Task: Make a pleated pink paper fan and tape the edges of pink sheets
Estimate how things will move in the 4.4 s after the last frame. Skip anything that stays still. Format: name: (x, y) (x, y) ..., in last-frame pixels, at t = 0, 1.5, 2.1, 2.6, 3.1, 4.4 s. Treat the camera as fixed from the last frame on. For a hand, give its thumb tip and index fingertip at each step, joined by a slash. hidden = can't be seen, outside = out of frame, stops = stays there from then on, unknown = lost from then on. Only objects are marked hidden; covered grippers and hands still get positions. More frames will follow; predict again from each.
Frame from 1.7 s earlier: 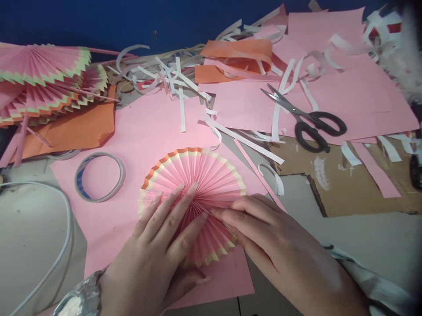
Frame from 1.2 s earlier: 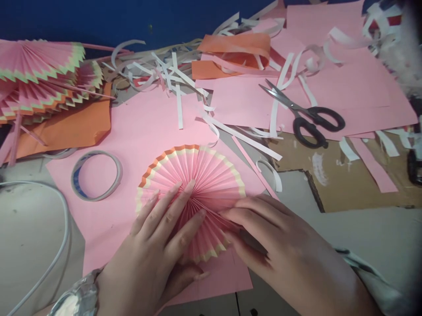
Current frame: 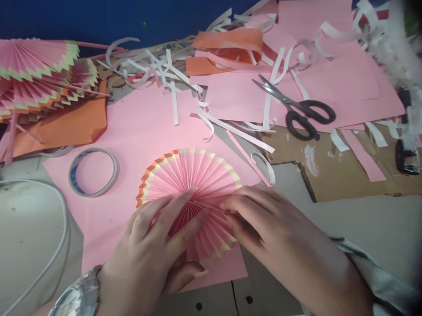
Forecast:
pleated pink paper fan: (190, 205) (187, 204) (182, 208) (173, 216) (178, 232) (191, 233)
pink paper handle stick: (214, 209) (217, 213) (215, 216) (217, 213) (225, 211) (226, 208)
left hand: (204, 258)/(204, 213) (176, 233)/(191, 212) (181, 231)/(193, 213) (183, 223)/(192, 210) (207, 207)/(215, 202) (188, 201)/(190, 210)
right hand: (234, 214)/(224, 215) (244, 222)/(230, 215) (245, 216)/(227, 219) (238, 214)/(221, 209) (238, 214)/(232, 218) (243, 206)/(233, 211)

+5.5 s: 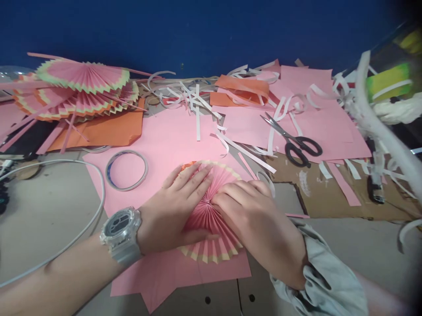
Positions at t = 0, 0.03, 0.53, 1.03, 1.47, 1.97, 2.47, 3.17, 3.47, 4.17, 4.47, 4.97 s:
pleated pink paper fan: (208, 205) (206, 205) (195, 210) (198, 200) (196, 182) (196, 187) stops
pink paper handle stick: (295, 215) (295, 214) (229, 202) (247, 208) (216, 227) (231, 243) stops
pink paper handle stick: (248, 167) (248, 167) (248, 167) (255, 193) (244, 187) (247, 181) (265, 184) (308, 192) hidden (319, 276) (336, 303) (221, 264)
roll of double-sided tape: (127, 170) (127, 170) (127, 170) (127, 170) (127, 170) (116, 169) (228, 210) (240, 180) (230, 177) (210, 174) (205, 167) (177, 169)
left hand: (215, 235)/(213, 178) (215, 234)/(213, 178) (200, 228)/(210, 174) (209, 247)/(213, 200) (189, 224)/(191, 176) (130, 182)/(129, 175) (212, 252)/(221, 255) (263, 220)/(257, 220) (244, 211)/(251, 210) (235, 201)/(233, 202) (219, 198)/(226, 205) (180, 194)/(186, 197)
right hand: (224, 205)/(223, 214) (223, 204)/(223, 215) (249, 208)/(239, 209) (267, 179)/(267, 188) (257, 188)/(259, 190) (270, 179)/(269, 182) unknown

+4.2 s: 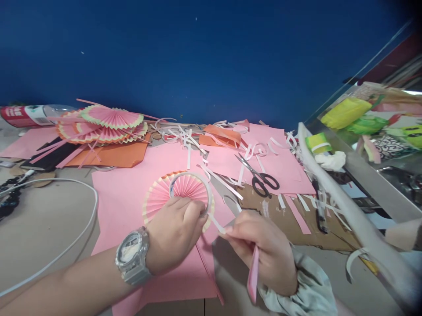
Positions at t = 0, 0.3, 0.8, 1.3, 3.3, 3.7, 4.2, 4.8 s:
pink paper handle stick: (253, 274) (258, 290) (190, 273) (202, 254) (222, 176) stops
roll of double-sided tape: (191, 195) (188, 189) (167, 190) (169, 180) (136, 165) (144, 169) (157, 180) (164, 183)
black-handled scissors: (257, 176) (257, 176) (257, 176) (257, 176) (272, 165) (210, 188) (198, 195) (199, 201)
left hand: (204, 215)/(204, 217) (194, 212)/(198, 219) (166, 209)/(171, 213) (171, 199)/(179, 200) (152, 189)/(164, 183) (157, 185)/(170, 180) (172, 200)/(182, 209) (173, 202)/(187, 207)
right hand: (230, 233)/(225, 235) (234, 240)/(224, 236) (206, 243)/(203, 248) (209, 236)/(207, 239) (273, 174)/(276, 167) (223, 201)/(223, 179) (209, 209)/(210, 190) (209, 211)/(211, 200)

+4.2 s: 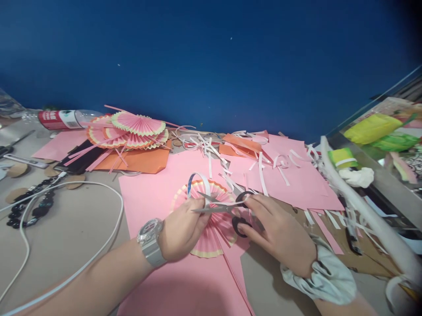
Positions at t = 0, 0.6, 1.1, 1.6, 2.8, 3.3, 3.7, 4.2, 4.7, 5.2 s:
pink paper handle stick: (246, 183) (246, 183) (246, 183) (246, 183) (246, 183) (246, 183) (246, 183) (246, 183) (238, 179) (225, 174)
roll of double-sided tape: (198, 191) (204, 195) (203, 194) (204, 195) hidden (154, 175) stops
black-handled scissors: (229, 207) (231, 214) (230, 213) (230, 217) (247, 193) (281, 182) stops
short white tape piece: hidden hidden hidden (224, 186) hidden (220, 224) (250, 259) (320, 279) (345, 297) (292, 265)
right hand: (241, 222)/(240, 202) (242, 225)/(242, 212) (243, 225)/(243, 217) (242, 227)/(242, 215) (263, 208)/(265, 201) (287, 176)/(284, 185) (251, 249)/(243, 257) (336, 291)/outside (361, 308)/outside (310, 270)/(312, 302)

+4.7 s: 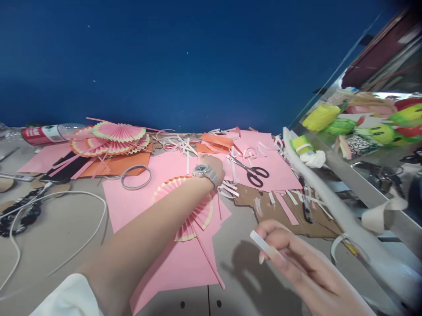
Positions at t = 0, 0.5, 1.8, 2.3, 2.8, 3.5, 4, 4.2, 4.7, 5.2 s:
pink paper handle stick: (203, 174) (180, 166) (197, 215) (195, 217) (194, 215) (195, 216) (184, 205) (182, 204) (194, 211) (193, 212)
short white tape piece: (263, 244) (221, 224) (187, 206) (187, 207) (186, 206) (186, 206) (190, 202) (189, 204) (187, 206) (186, 207)
right hand: (269, 248)/(269, 264) (229, 224)/(230, 245) (191, 208)/(192, 219) (191, 209)/(193, 221) (191, 208)/(193, 222) (193, 208)/(195, 221) (194, 201)/(196, 214) (194, 203)/(197, 217) (194, 206)/(194, 218) (193, 207)/(193, 220)

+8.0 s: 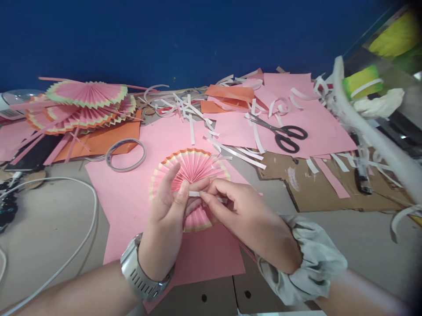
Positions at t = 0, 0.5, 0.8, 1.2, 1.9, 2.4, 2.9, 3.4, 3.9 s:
pink paper handle stick: (218, 198) (219, 190) (219, 194) (221, 199) (223, 168) (218, 181) (219, 191) (217, 200) (212, 200)
short white tape piece: (194, 194) (192, 194) (196, 192) (197, 194) (210, 188) (188, 173) (191, 183) (190, 186) (191, 188)
left hand: (189, 182)/(181, 160) (194, 186)/(182, 159) (191, 181)/(177, 154) (190, 184)/(174, 156) (189, 184)/(167, 154) (163, 156)/(163, 139) (169, 163)/(168, 146) (170, 162)/(169, 149) (177, 165)/(175, 151)
right hand: (205, 193)/(210, 210) (206, 196)/(205, 206) (205, 194)/(202, 204) (206, 193)/(205, 204) (234, 179)/(222, 205) (236, 173)/(219, 168) (281, 136)/(278, 158) (232, 170)/(217, 174) (221, 188)/(202, 188)

